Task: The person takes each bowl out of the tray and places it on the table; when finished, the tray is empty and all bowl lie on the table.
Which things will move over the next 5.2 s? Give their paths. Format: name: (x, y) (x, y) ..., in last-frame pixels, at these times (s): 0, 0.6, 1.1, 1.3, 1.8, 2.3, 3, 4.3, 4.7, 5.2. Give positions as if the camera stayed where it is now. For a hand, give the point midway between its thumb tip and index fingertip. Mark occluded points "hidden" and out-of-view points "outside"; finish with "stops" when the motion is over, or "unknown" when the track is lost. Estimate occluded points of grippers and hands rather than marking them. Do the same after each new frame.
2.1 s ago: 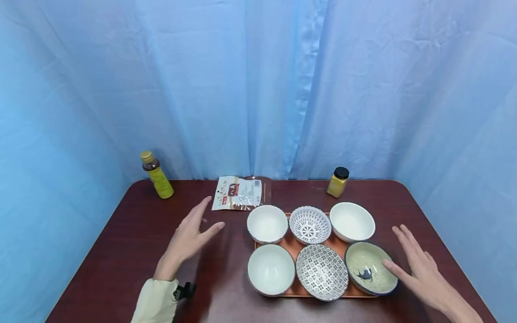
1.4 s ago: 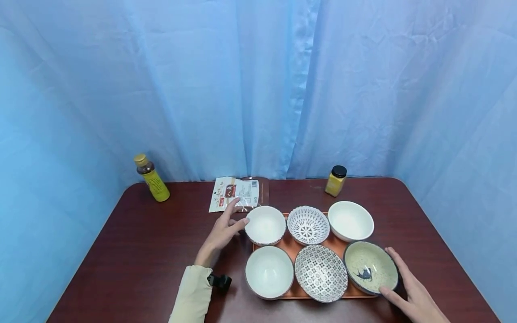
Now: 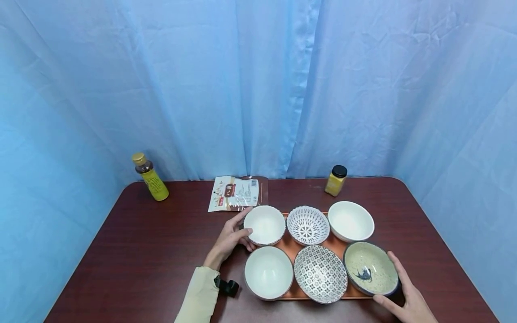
small white bowl with speckled rim: (265, 225) (252, 219) (232, 217) (227, 217) stops
pale bowl with thin dark rim: (269, 273) (269, 273) (269, 273) (269, 273) (269, 273) (269, 273) (269, 273) (269, 273) (269, 274) (253, 259)
left hand: (256, 216) (242, 211) (223, 210) (218, 211) (216, 212) (211, 209) (225, 216) (263, 257) (262, 256) (245, 243)

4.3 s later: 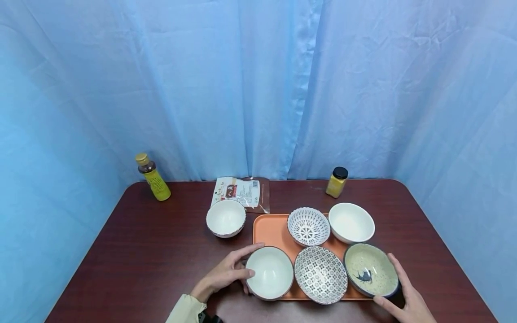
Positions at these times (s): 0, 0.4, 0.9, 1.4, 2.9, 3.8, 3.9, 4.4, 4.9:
pale bowl with thin dark rim: (270, 273) (269, 274) (254, 259) (226, 239) (183, 220) stops
left hand: (263, 257) (263, 257) (246, 243) (218, 227) (175, 217) (178, 219) (177, 219) (156, 212) (189, 207)

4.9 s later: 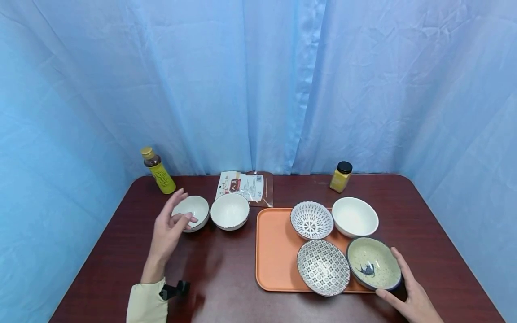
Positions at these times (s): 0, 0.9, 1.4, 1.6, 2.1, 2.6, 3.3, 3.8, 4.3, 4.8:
bowl with radial dash pattern: (312, 221) (312, 221) (312, 221) (312, 220) (311, 220) (311, 220) (294, 211) (276, 207) (247, 204) (221, 204)
left hand: (194, 200) (280, 209) (299, 212) (304, 212) (306, 212) (304, 212) (286, 203) (267, 200) (239, 197) (213, 198)

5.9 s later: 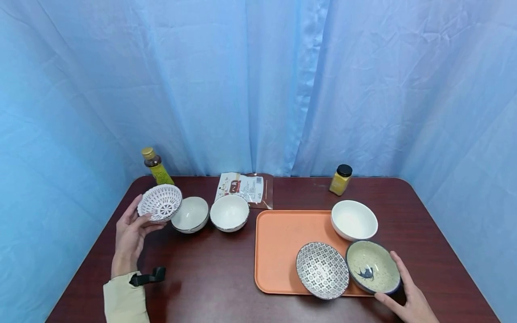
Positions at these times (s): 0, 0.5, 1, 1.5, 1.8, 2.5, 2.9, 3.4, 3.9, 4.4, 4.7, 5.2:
bowl with radial dash pattern: (160, 204) (150, 209) (152, 213) stops
left hand: (153, 202) (143, 209) (145, 214) (145, 215) (143, 215) (115, 214) (128, 197) (192, 192) (245, 209) (283, 231) (302, 249) (311, 257)

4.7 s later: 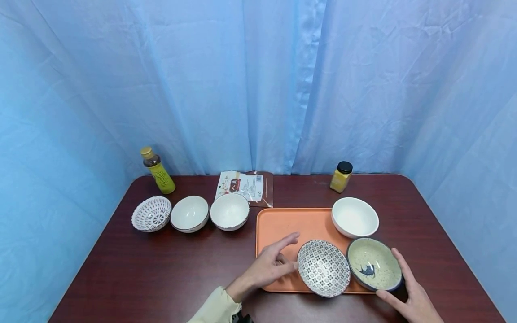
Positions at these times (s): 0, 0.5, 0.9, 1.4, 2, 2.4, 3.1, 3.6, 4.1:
bowl with black lattice pattern: (324, 268) (324, 268) (324, 268) (319, 267) (277, 256) (256, 256) (228, 254) stops
left hand: (303, 247) (311, 255) (312, 255) (306, 253) (265, 246) (245, 247) (217, 247) stops

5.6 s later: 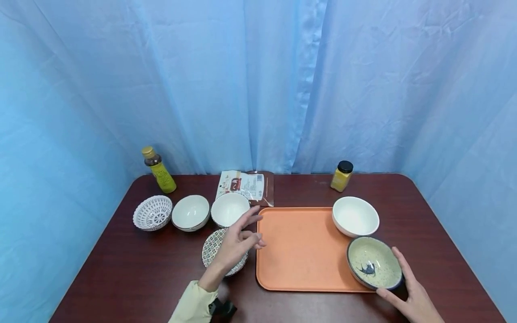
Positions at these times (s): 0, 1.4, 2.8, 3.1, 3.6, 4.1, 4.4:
plain white bowl: (355, 216) (355, 216) (356, 217) (355, 217) (342, 216) (332, 216) (328, 219)
left hand: (264, 219) (328, 212) (345, 209) (344, 210) (331, 209) (320, 210) (316, 211)

